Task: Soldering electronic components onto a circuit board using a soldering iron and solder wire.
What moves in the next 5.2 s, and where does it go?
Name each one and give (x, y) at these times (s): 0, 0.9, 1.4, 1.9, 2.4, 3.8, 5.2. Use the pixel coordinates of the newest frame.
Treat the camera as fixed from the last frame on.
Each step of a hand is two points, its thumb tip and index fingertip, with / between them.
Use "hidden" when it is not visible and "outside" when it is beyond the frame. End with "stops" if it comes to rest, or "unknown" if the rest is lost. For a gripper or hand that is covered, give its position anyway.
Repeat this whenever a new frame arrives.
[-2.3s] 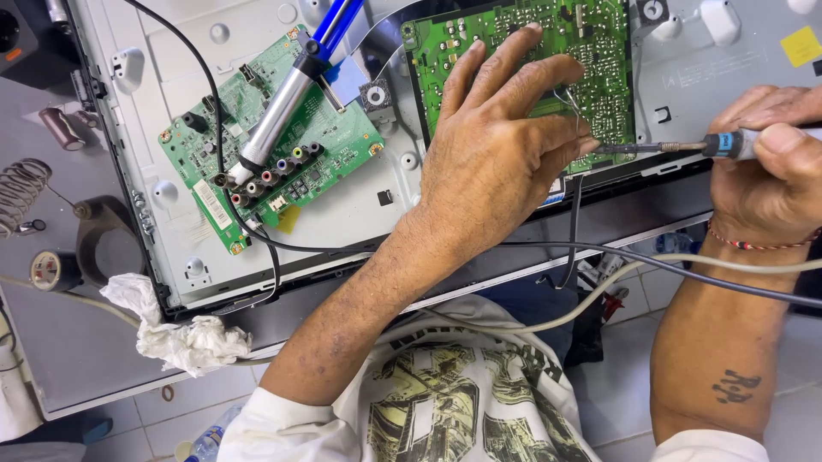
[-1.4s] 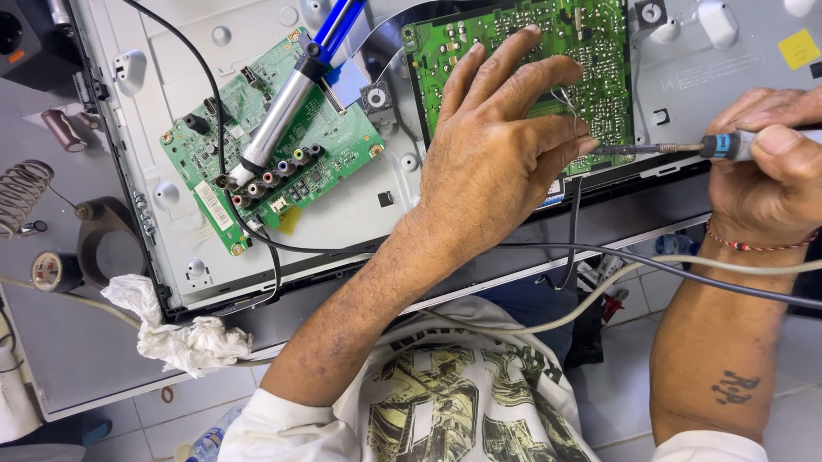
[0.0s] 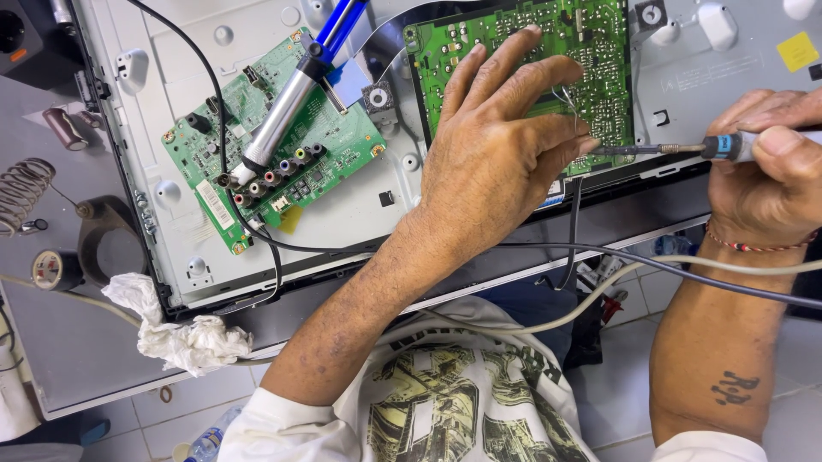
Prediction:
grey soldering iron with blue collar: (723, 148) (729, 140) (731, 138) (731, 136) (735, 155) (728, 173) (719, 196)
thin piece of solder wire: (568, 100) (534, 85) (535, 83) (529, 81) (548, 82) (526, 90) (543, 116)
left hand: (594, 142)/(587, 133) (587, 114)/(587, 102) (575, 108)/(565, 94) (572, 112)/(560, 104) (596, 129)/(583, 134) (578, 128)/(560, 125) (585, 141)/(572, 136)
right hand: (763, 145)/(761, 130) (774, 137)/(775, 120) (776, 138)/(772, 124) (771, 136)/(773, 120) (780, 152)/(782, 138) (760, 173)/(764, 165) (745, 198)/(765, 196)

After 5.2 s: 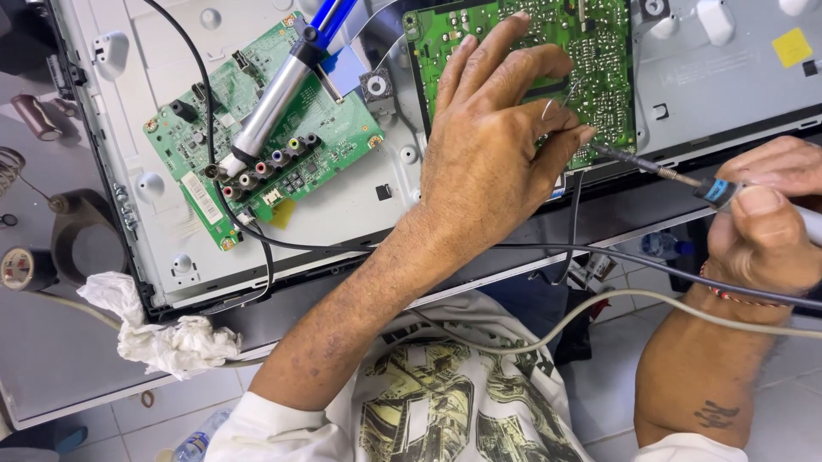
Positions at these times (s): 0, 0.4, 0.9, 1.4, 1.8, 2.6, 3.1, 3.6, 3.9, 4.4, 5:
grey soldering iron with blue collar: (717, 191) (711, 188) (706, 187) (705, 187) (708, 187) (720, 185) (703, 187) (704, 186) (704, 185) (727, 190) (735, 142)
thin piece of solder wire: (548, 108) (551, 108) (552, 108) (551, 108) (552, 107) (541, 88) (543, 105) (546, 105) (547, 105) (531, 82) (485, 52)
left hand: (593, 133)/(577, 129) (594, 133)/(576, 132) (594, 132)/(572, 131) (593, 133)/(572, 132) (591, 133)/(574, 131) (590, 126)/(574, 119) (591, 129)/(575, 126) (590, 129)/(575, 126) (591, 130)/(574, 125) (587, 120)/(576, 114) (565, 91)/(553, 89)
right hand: (742, 193)/(762, 191) (733, 186)/(761, 188) (729, 187)/(757, 188) (727, 181)/(758, 184) (731, 185)/(758, 187) (754, 188)/(773, 178) (729, 186)/(752, 187) (732, 183)/(757, 187) (734, 184)/(759, 188) (757, 186)/(750, 201) (771, 137)/(770, 132)

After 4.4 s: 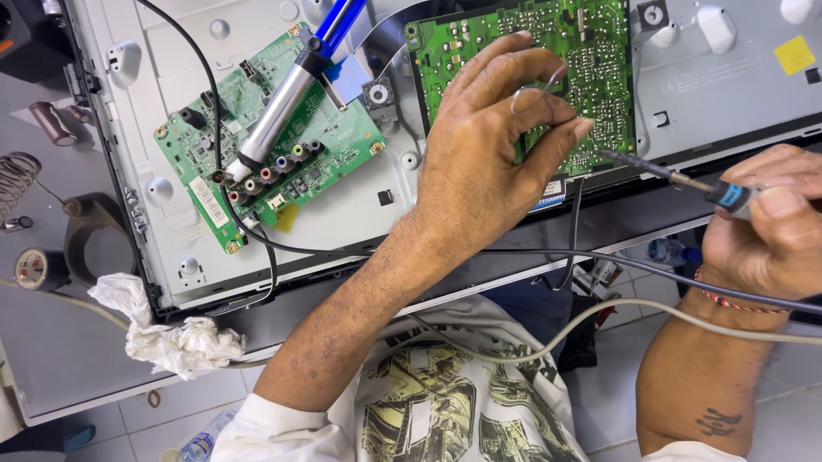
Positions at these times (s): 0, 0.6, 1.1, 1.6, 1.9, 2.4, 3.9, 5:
grey soldering iron with blue collar: (730, 196) (736, 148) (690, 161) (707, 119) (709, 95) (712, 86) (753, 45) (760, 38)
thin piece of solder wire: (529, 90) (482, 61) (390, 138) (400, 179) (381, 155) (383, 51) outside outside
left hand: (585, 127)/(574, 121) (560, 99)/(549, 97) (478, 152)/(478, 143) (467, 151)/(468, 142) (463, 116)/(447, 124) (478, 31)/(472, 31) outside outside
right hand: (759, 192)/(753, 207) (773, 143)/(773, 139) (728, 152)/(744, 144) (742, 109)/(737, 114) (753, 75)/(760, 85) (757, 68)/(751, 72) outside/(784, 52) (788, 62)/(751, 83)

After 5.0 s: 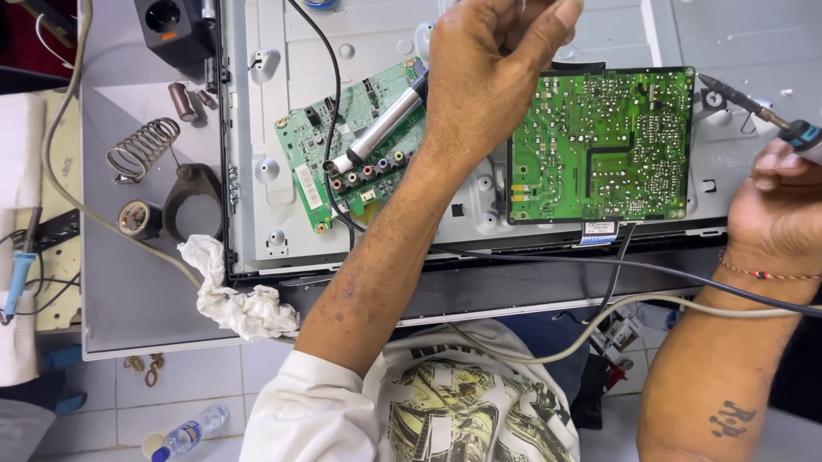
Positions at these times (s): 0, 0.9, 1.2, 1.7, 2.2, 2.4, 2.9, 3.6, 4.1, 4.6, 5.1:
grey soldering iron with blue collar: (801, 135) (792, 128) (770, 89) (735, 121) (717, 135) (715, 137) (718, 143) (710, 144) stops
thin piece of solder wire: (523, 8) (565, 38) (573, 64) (570, 45) (567, 26) (570, 26) (580, 31) (582, 52) stops
left hand: (574, 9)/outside (586, 28)/(581, 7) (585, 40)/(571, 35) (586, 43)/(562, 66) (582, 63)/(563, 71) (577, 63)/(566, 65) (577, 74)/(576, 73) (584, 87)/(582, 85) (583, 90)/(581, 85) (580, 90)/(579, 88) (584, 86)/(584, 80)
right hand: outside/(791, 171) (821, 120)/(797, 156) (809, 80)/(793, 96) (772, 120)/(772, 119) (751, 129)/(769, 129) (749, 134)/(769, 130) (757, 141)/(767, 138) (741, 142)/(765, 140) stops

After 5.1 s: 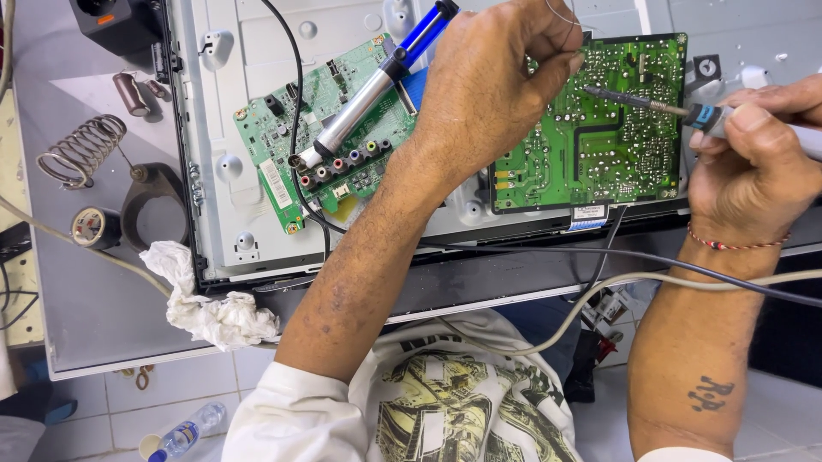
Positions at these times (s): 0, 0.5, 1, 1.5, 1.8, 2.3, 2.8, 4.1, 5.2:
left hand: (570, 61)/(569, 53) (570, 59)/(562, 59) (571, 58)/(561, 60) (570, 59)/(560, 57) (571, 53)/(562, 53) (573, 49)/(566, 41) (575, 41)/(568, 40) (571, 49)/(564, 44) (580, 57)/(570, 54)
right hand: (737, 115)/(758, 111) (730, 107)/(756, 103) (729, 105)/(755, 103) (730, 105)/(754, 102) (728, 103)/(755, 101) (729, 101)/(756, 99) (748, 105)/(764, 104) (727, 102)/(751, 104) (742, 112)/(766, 111)

